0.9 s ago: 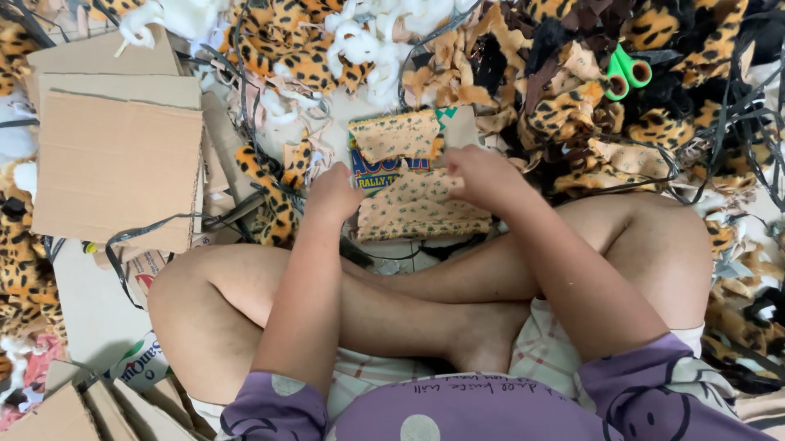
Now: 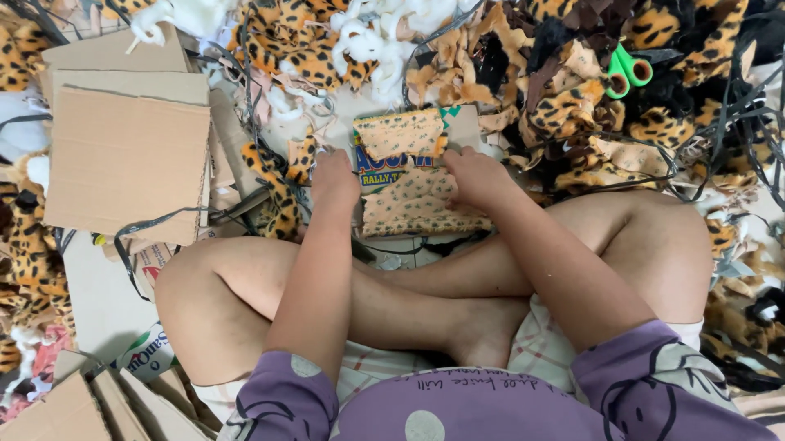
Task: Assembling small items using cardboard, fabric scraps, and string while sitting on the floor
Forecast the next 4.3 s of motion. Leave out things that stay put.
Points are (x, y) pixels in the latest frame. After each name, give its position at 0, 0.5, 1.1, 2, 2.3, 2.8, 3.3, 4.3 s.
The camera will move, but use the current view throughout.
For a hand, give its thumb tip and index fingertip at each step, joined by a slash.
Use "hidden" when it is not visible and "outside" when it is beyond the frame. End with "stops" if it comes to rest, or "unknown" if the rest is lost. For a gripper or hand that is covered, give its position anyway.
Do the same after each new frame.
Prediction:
large leopard-print fabric piece: (421, 203) (444, 190) (424, 198) stops
black string strip: (399, 251) (416, 245) (431, 343) (290, 140) (394, 301) (427, 271) stops
left hand: (352, 178)/(346, 171) (408, 206)/(418, 189) (419, 214)/(412, 188) (291, 169)/(331, 156) (390, 278)/(389, 259) (399, 194)/(418, 154) (397, 200)/(418, 157) (415, 196)/(410, 139)
right hand: (449, 206)/(454, 170) (418, 238)/(421, 217) (436, 340)/(440, 332) (438, 203)/(425, 157) (440, 201)/(425, 157) (434, 194)/(427, 160) (445, 199)/(427, 157) (446, 180)/(426, 138)

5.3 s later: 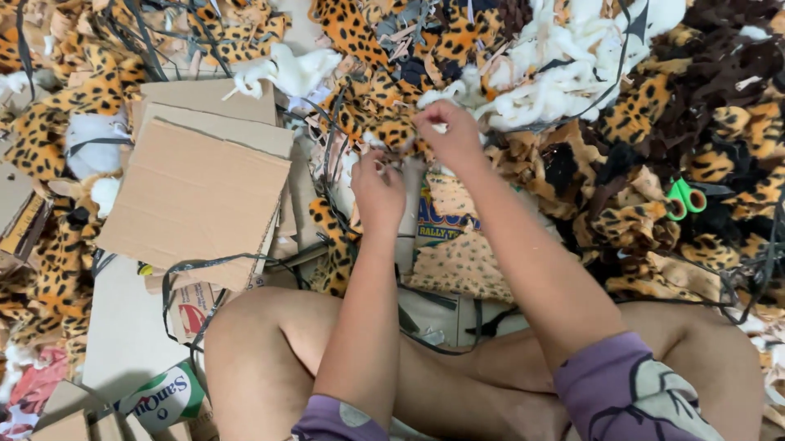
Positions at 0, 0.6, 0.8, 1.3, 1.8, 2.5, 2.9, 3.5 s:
irregular leopard-print fabric scrap: (392, 126) (381, 107) (391, 109) (477, 180) (499, 265) (508, 216) (512, 212) (521, 210)
left hand: (388, 173)/(382, 156) (392, 173)/(382, 153) (387, 166)/(379, 149) (402, 152)/(439, 151) (490, 255)/(483, 237) (460, 221)/(471, 207) (470, 212)/(490, 210) (474, 209)/(484, 202)
right hand: (418, 128)/(416, 123) (405, 146)/(405, 137) (405, 122)/(408, 119) (520, 172)/(525, 141) (512, 266)/(508, 254) (535, 221)/(530, 220) (540, 232)/(540, 228) (560, 239)/(542, 220)

